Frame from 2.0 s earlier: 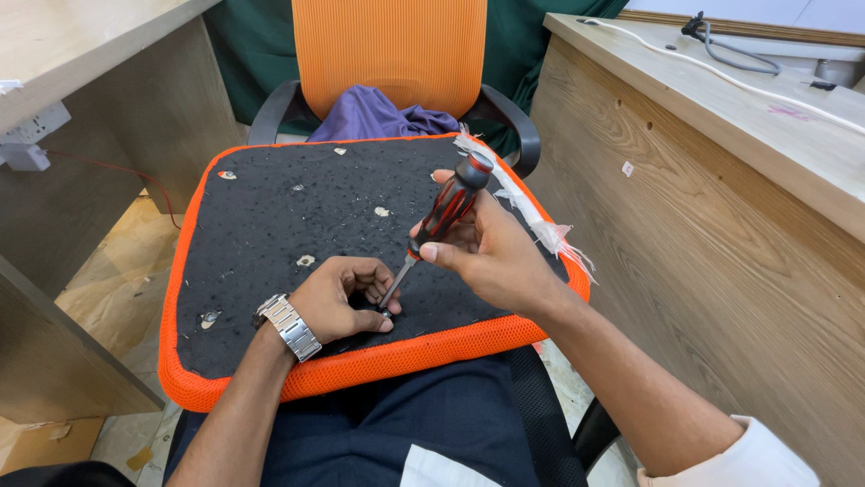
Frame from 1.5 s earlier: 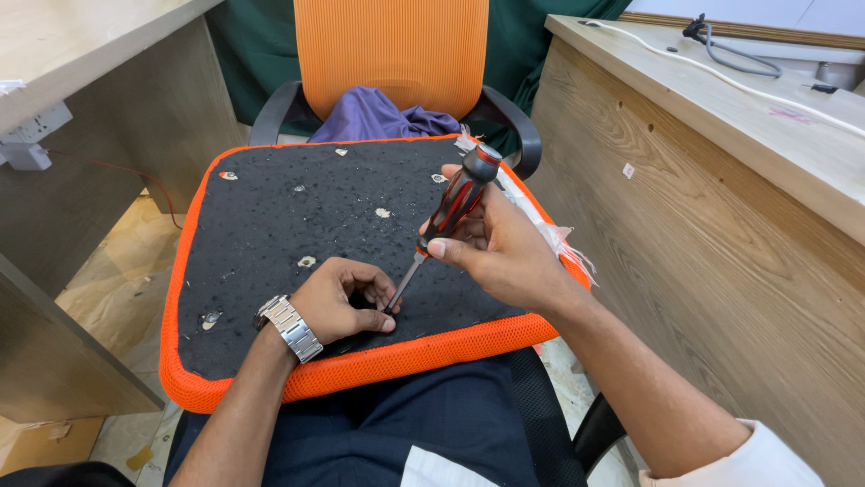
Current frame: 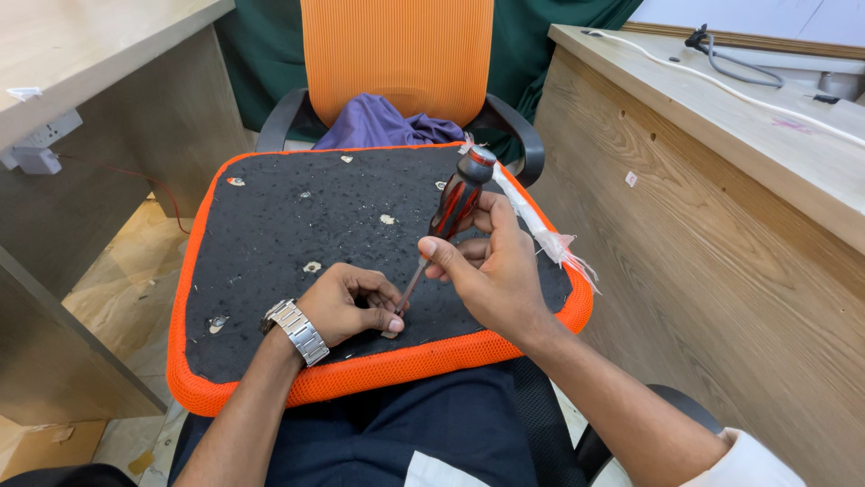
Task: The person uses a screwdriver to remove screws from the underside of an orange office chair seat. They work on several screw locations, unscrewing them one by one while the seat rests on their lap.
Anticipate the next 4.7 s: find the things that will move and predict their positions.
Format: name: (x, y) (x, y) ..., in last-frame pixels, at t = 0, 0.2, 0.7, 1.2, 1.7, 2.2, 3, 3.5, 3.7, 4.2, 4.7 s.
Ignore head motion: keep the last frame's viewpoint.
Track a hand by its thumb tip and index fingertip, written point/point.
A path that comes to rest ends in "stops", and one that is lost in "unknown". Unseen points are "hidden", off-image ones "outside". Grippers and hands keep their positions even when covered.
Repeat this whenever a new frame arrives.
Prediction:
red and black screwdriver: (449, 221) (454, 219) (442, 222) (430, 222) (437, 229) (438, 227) (445, 229) (442, 230) stops
right hand: (430, 241)/(458, 203) (436, 235)/(462, 199) (417, 254)/(434, 210) (414, 260)/(417, 217) (419, 259)/(434, 183) (419, 261)/(436, 184) (421, 266)/(430, 211) (419, 265)/(423, 203) (426, 258)/(432, 187) (429, 268)/(438, 183) (425, 256)/(435, 188)

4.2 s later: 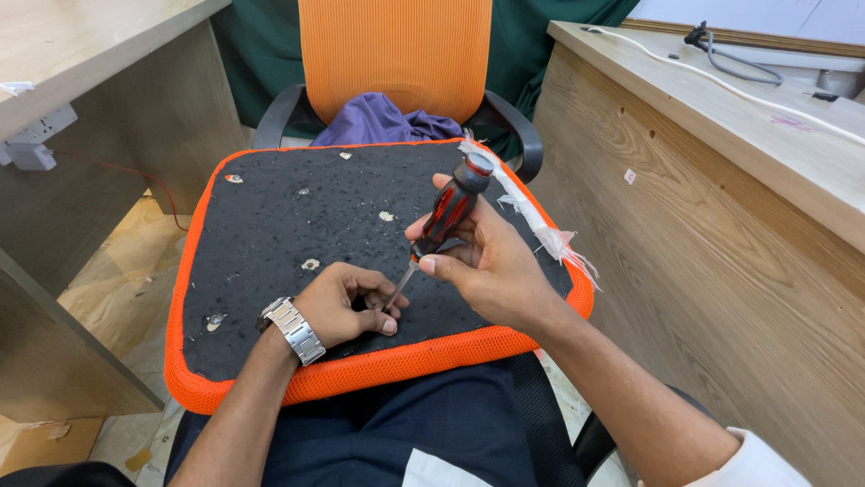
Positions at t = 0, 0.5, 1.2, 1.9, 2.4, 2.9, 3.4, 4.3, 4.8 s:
red and black screwdriver: (439, 227) (439, 221) (440, 221) (440, 221) (429, 223) (437, 223) (437, 222) (449, 255) (468, 236)
right hand: (428, 265)/(438, 179) (424, 253)/(435, 184) (419, 258)/(424, 203) (422, 256)/(425, 199) (413, 256)/(418, 212) (416, 254)/(421, 199) (418, 252)/(429, 185) (449, 269)/(447, 210) (455, 265)/(433, 219)

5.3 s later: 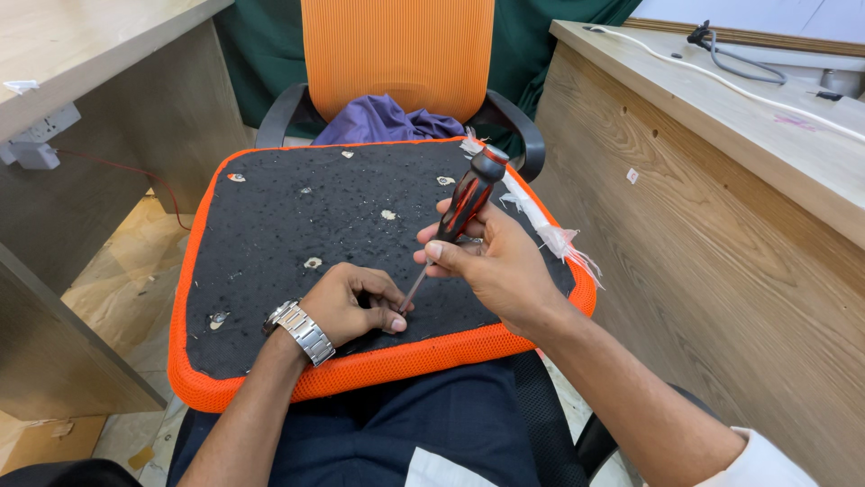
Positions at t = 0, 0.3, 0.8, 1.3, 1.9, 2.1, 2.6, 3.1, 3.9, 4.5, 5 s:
red and black screwdriver: (454, 219) (453, 219) (439, 218) (434, 219) (438, 219) (440, 225) (442, 224) (439, 228) (433, 223) stops
left hand: (404, 326)/(409, 311) (402, 322)/(406, 306) (400, 320)/(405, 305) (400, 322)/(402, 308) (400, 326)/(402, 308) (399, 327)/(393, 312) (400, 322)/(401, 309) (402, 323)/(400, 310) (401, 318)/(390, 317) (403, 319)/(408, 309) (402, 314)/(411, 304)
right hand: (434, 246)/(440, 205) (433, 240)/(437, 209) (412, 250)/(429, 218) (404, 254)/(424, 222) (410, 251)/(426, 206) (410, 252)/(428, 217) (409, 254)/(425, 230) (399, 265)/(417, 233) (419, 250)/(416, 198) (420, 258)/(412, 208) (426, 250)/(421, 203)

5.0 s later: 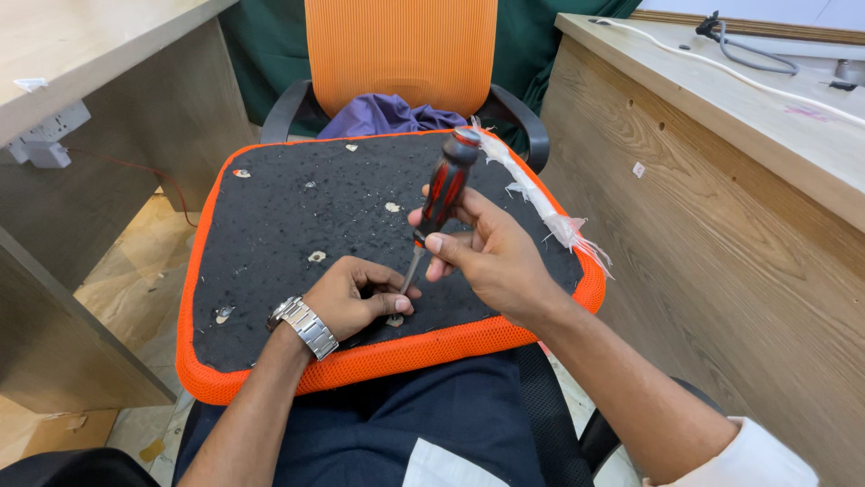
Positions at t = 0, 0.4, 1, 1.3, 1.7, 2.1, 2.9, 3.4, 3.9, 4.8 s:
right hand: (430, 241)/(425, 194) (431, 241)/(435, 176) (434, 237)/(431, 176) (424, 246)/(431, 208) (409, 250)/(421, 228) (422, 254)/(421, 206) (431, 246)/(429, 198) (428, 249)/(432, 203) (420, 251)/(430, 226) (419, 249)/(425, 214)

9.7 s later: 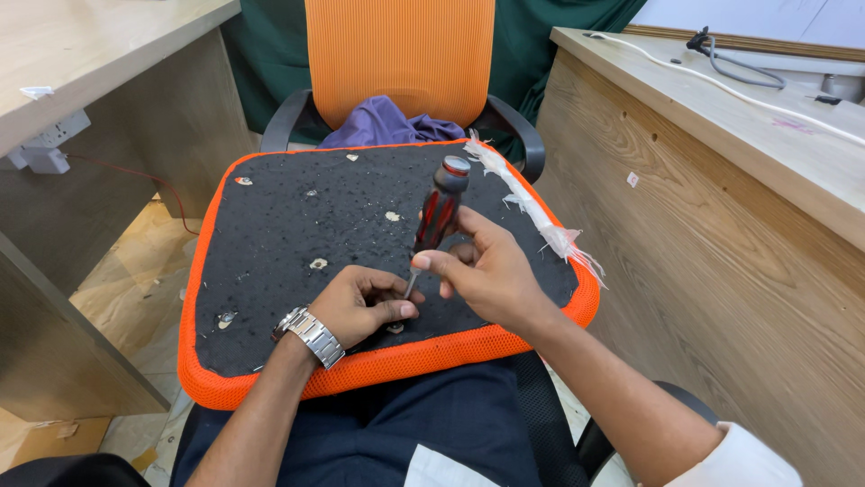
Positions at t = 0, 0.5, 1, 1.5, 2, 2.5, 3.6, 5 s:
red and black screwdriver: (434, 225) (433, 227) (430, 227) (424, 230) (419, 236) (420, 233) (434, 231) (441, 239)
right hand: (418, 260)/(420, 219) (417, 264)/(416, 220) (419, 263)/(409, 220) (404, 271)/(421, 239) (412, 277)/(400, 239) (406, 272)/(406, 239) (423, 266)/(415, 222) (423, 275)/(412, 230)

